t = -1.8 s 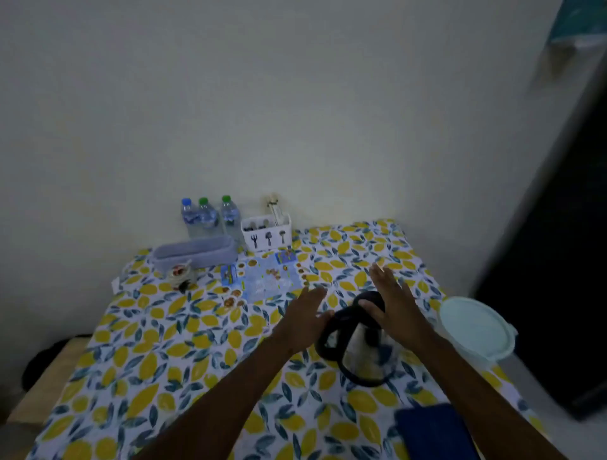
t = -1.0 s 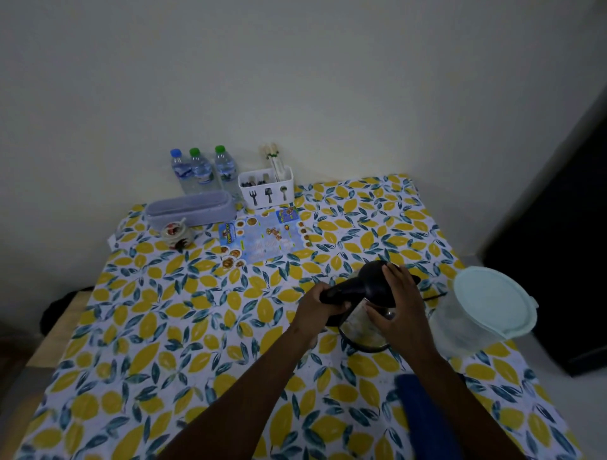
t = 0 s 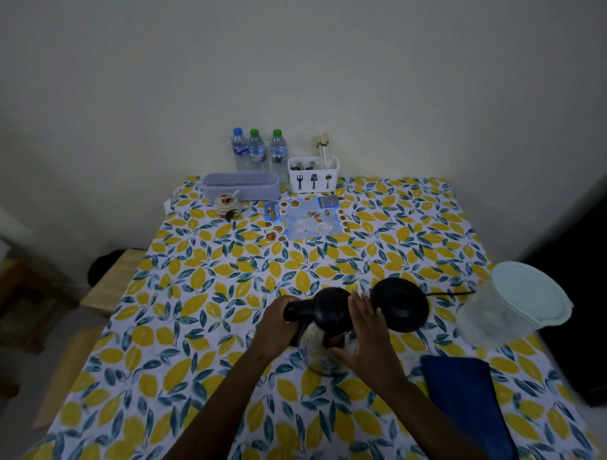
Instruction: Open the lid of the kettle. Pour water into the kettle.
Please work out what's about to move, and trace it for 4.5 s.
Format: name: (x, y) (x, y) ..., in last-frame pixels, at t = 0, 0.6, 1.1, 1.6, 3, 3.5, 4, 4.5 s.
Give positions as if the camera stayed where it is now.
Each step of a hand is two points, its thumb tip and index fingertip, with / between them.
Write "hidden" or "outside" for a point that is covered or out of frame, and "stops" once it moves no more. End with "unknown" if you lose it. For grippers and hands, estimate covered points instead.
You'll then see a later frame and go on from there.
clear plastic pitcher with mint lid: (510, 306) (510, 306) (510, 306) (510, 306) (510, 306) (509, 304) (499, 308) (452, 298)
left hand: (301, 316)/(304, 311) (346, 309)/(323, 283) (333, 296)/(327, 287) (270, 300)/(285, 299) (526, 320)/(527, 295) (549, 327)/(540, 287) (543, 326)/(532, 288) (492, 316)/(467, 267)
right hand: (327, 344)/(351, 294) (335, 353)/(362, 306) (335, 351)/(364, 303) (336, 352)/(362, 303) (561, 363)/(584, 349) (557, 295)/(547, 295) (547, 300)/(552, 303) (493, 275)/(499, 282)

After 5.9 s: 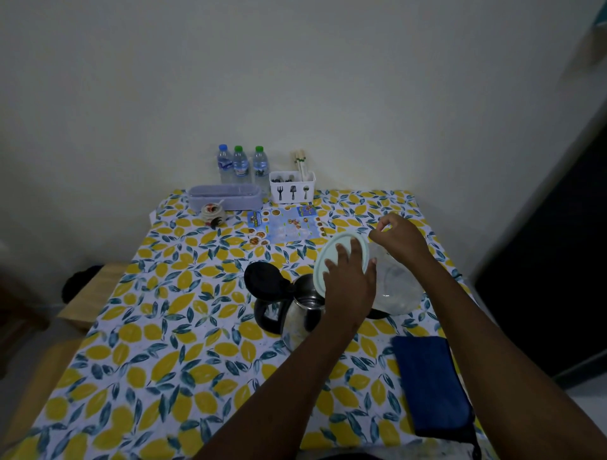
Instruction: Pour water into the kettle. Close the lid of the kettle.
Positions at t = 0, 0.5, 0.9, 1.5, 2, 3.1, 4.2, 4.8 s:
clear plastic pitcher with mint lid: (372, 276) (373, 277) (373, 275) (372, 273) (372, 279) (451, 277) (460, 284) (460, 284)
left hand: (373, 260)/(353, 240) (373, 262)/(353, 240) (372, 260)/(352, 240) (369, 256)/(351, 236) (387, 267)/(370, 242) (473, 287)/(473, 264) (443, 298)/(442, 280) (320, 296)/(317, 275)
right hand: (370, 235)/(377, 234) (370, 236)/(378, 235) (369, 235)/(378, 234) (368, 232)/(375, 230) (388, 241)/(394, 244) (484, 266)/(483, 268) (471, 304)/(485, 286) (338, 335)/(365, 295)

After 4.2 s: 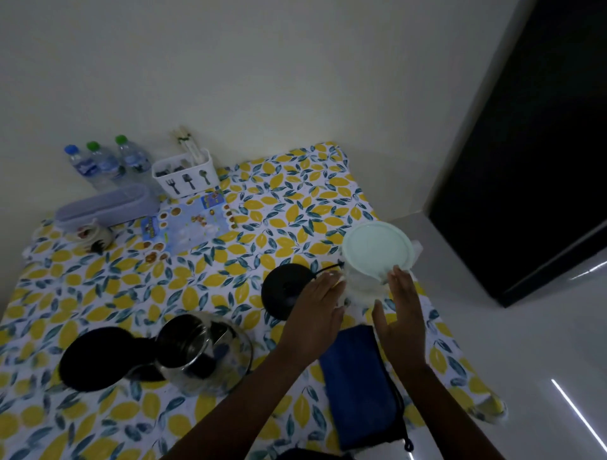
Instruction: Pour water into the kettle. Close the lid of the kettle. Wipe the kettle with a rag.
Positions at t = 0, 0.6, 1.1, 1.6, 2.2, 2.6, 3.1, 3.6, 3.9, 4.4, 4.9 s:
steel electric kettle with black lid and handle: (193, 353) (193, 353) (197, 358) (205, 352) (209, 353) (197, 352) (197, 352) (197, 352) (197, 352) (207, 354) (210, 352)
dark blue rag: (361, 389) (361, 389) (361, 389) (361, 389) (361, 389) (361, 389) (356, 383) (358, 371) (320, 368) (240, 327) (242, 345)
left hand: (340, 306)/(340, 280) (170, 362)/(165, 332) (72, 379)/(64, 345) (188, 354)/(174, 311) (203, 348)/(183, 307) (226, 353)/(225, 321) (297, 362)/(297, 334) (301, 368)/(300, 342) (270, 358)/(270, 330) (197, 333)/(186, 309) (198, 332)/(186, 307)
right hand: (376, 302)/(389, 274) (208, 400)/(238, 336) (192, 395)/(210, 338) (205, 381)/(218, 327) (209, 379)/(219, 326) (236, 379)/(248, 327) (319, 384)/(338, 339) (343, 373)/(346, 346) (313, 357)/(313, 332) (218, 308)/(209, 296) (222, 307)/(212, 316)

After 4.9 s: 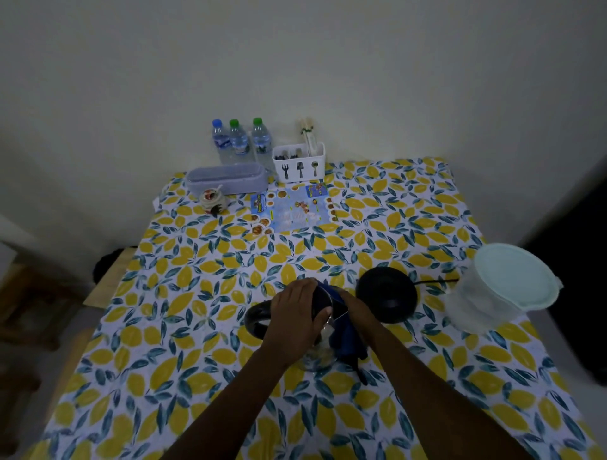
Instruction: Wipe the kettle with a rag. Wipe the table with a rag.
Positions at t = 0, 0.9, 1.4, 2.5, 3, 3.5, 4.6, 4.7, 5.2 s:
steel electric kettle with black lid and handle: (313, 327) (311, 321) (309, 323) (286, 290) stops
dark blue rag: (345, 330) (327, 368) (321, 365) (362, 364) (354, 354) (330, 354) (345, 364) (344, 356) (304, 407)
left hand: (327, 304)/(313, 280) (325, 308)/(315, 279) (322, 314)/(307, 282) (265, 290)/(250, 294) (252, 331)/(232, 312) (265, 408)/(244, 369) (263, 423)/(243, 372) stops
right hand: (338, 289)/(327, 295) (307, 363)/(342, 335) (307, 360)/(343, 333) (338, 367)/(358, 330) (337, 352)/(345, 330) (318, 361)/(315, 339) (343, 366)/(335, 343) (338, 358)/(333, 335) outside/(300, 427)

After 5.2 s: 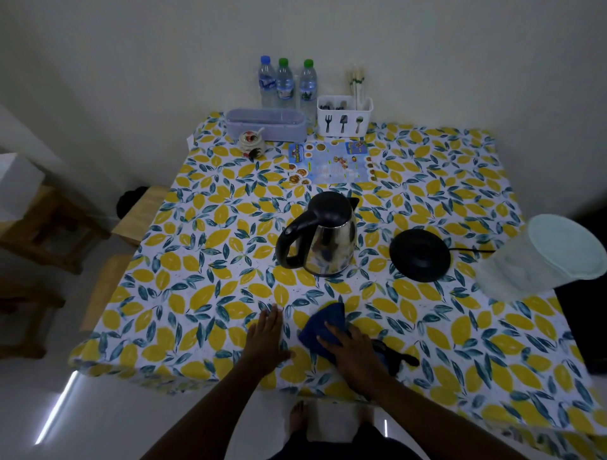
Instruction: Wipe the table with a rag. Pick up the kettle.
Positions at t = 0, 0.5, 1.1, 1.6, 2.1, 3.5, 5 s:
steel electric kettle with black lid and handle: (327, 234) (327, 234) (327, 234) (327, 234) (327, 234) (329, 235) (432, 234)
dark blue rag: (340, 340) (378, 290) (373, 343) (480, 346) (498, 348) (471, 322) (471, 322)
left hand: (295, 351)/(278, 308) (294, 351)/(278, 308) (303, 353)/(291, 313) (365, 355)/(363, 320) (392, 334)/(387, 304) (321, 227)/(312, 226) (424, 213)/(419, 200)
right hand: (345, 390)/(329, 358) (368, 298)/(363, 272) (381, 387)/(363, 350) (445, 348)/(460, 327) (433, 348)/(439, 323) (336, 243)/(343, 198) (435, 237)/(462, 201)

